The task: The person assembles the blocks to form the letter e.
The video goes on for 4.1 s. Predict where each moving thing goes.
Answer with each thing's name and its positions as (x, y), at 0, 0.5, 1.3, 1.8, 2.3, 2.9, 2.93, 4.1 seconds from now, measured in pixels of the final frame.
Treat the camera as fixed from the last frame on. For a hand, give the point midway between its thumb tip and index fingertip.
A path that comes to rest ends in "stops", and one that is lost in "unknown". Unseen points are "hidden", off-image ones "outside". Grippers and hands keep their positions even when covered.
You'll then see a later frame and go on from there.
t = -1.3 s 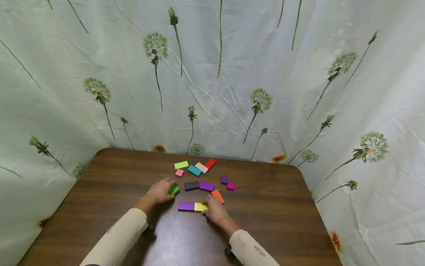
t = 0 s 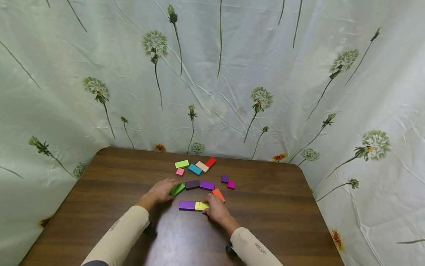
left hand: (175, 192) (176, 192) (176, 193) (176, 193) (176, 194) (176, 194) (176, 194) (176, 169)

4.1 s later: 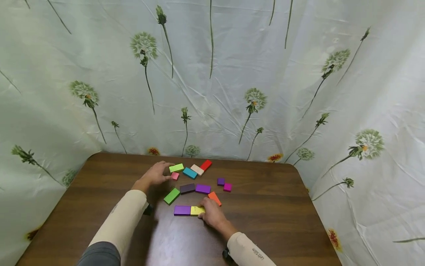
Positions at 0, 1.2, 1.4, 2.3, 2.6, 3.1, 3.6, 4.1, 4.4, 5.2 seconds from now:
light lime rectangular block: (176, 168) (177, 166) (177, 165) (164, 190) (160, 196) (157, 206) (156, 208) (156, 212) (159, 211) (159, 210)
left hand: (170, 173) (176, 167) (176, 165) (165, 190) (161, 197) (159, 208) (159, 208) (153, 215) (156, 213) (156, 212)

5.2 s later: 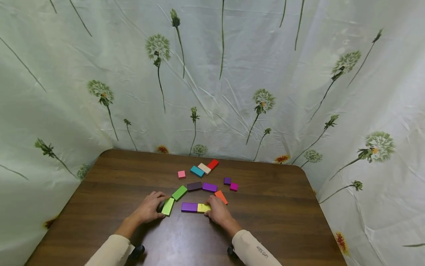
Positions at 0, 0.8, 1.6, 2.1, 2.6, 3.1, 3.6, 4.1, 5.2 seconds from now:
magenta square block: (234, 187) (234, 187) (234, 187) (234, 188) (234, 187) (233, 187) (226, 188) (209, 192) (184, 200)
right hand: (202, 212) (203, 212) (206, 202) (230, 190) (232, 189) (232, 189) (224, 191) (207, 195) (182, 203)

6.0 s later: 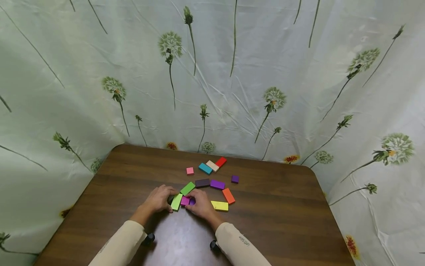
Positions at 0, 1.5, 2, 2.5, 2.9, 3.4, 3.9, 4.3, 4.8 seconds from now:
left hand: (173, 205) (173, 205) (173, 205) (173, 204) (173, 205) (173, 204) (174, 205) (174, 206) (178, 190)
right hand: (182, 203) (185, 205) (197, 206) (207, 207) stops

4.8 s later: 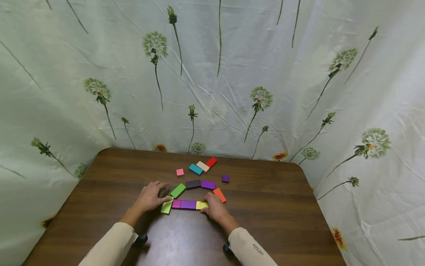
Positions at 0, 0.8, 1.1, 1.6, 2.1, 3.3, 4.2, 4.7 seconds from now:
teal rectangular block: (195, 169) (198, 171) (199, 171) (197, 171) (188, 174) (168, 227) stops
left hand: (167, 192) (196, 172) (198, 173) (194, 173) (188, 177) (166, 230) (167, 229) (166, 227)

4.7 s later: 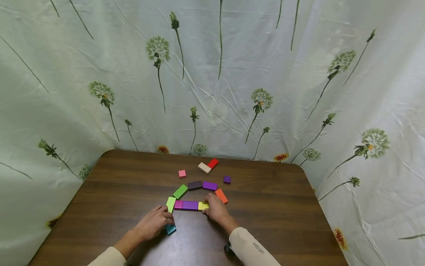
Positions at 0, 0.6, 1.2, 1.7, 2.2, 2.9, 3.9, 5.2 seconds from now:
beige wooden block: (205, 168) (205, 168) (205, 168) (205, 168) (205, 168) (204, 167) (201, 167) (192, 215)
right hand: (201, 210) (201, 210) (201, 210) (201, 210) (199, 202) (201, 170) (199, 168) (188, 218)

